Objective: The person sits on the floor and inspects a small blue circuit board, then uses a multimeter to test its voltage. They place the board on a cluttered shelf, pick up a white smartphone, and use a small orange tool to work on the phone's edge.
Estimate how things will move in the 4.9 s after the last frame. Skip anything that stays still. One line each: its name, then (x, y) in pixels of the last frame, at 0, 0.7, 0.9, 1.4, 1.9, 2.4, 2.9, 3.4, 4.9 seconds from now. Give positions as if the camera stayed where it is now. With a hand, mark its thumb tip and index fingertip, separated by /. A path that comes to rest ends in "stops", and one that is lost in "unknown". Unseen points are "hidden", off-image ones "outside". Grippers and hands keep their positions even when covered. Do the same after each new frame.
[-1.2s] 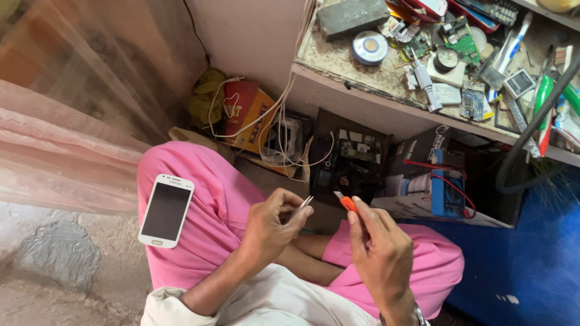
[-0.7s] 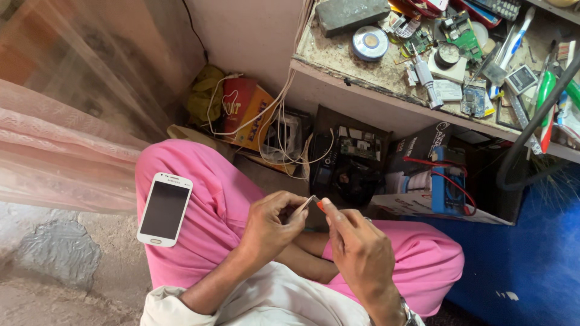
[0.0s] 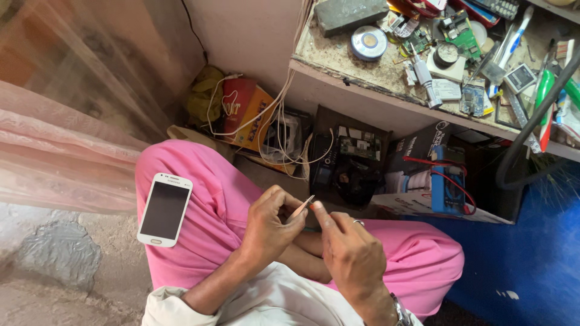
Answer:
orange utility knife: (319, 215) (321, 215) (322, 215) (327, 213) (327, 217) (330, 215) (328, 217) (325, 215) (333, 210)
right hand: (328, 223)/(318, 200) (328, 224)/(318, 201) (325, 224)/(318, 200) (329, 224)/(321, 199) (331, 227)/(321, 200) (330, 223)/(321, 200) (329, 224)/(320, 204) (331, 224)/(323, 201) (336, 217)/(331, 197)

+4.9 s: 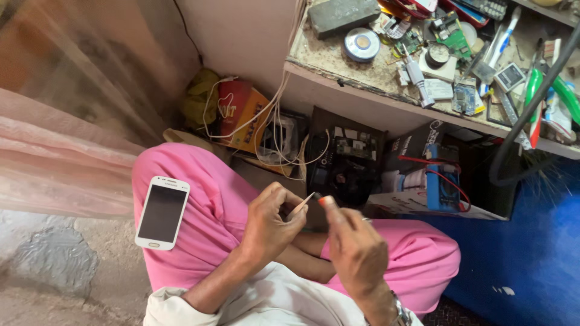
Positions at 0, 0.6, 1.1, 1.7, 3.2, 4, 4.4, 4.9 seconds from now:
metal tweezers: (298, 208) (292, 226) (300, 231) (301, 215) (297, 202) stops
orange utility knife: (330, 210) (341, 213) (344, 215) (338, 206) (327, 208) (334, 205) (342, 199) (341, 200)
left hand: (303, 209)/(296, 205) (299, 202)/(307, 208) (308, 212)/(316, 215) (312, 209)/(313, 208) (304, 202)/(297, 198) stops
right hand: (333, 217)/(328, 196) (338, 215)/(340, 195) (330, 208)/(326, 209) (328, 196)/(323, 195) (329, 217)/(321, 192) (332, 213)/(325, 187) (344, 208)/(339, 180) (341, 207)/(337, 181)

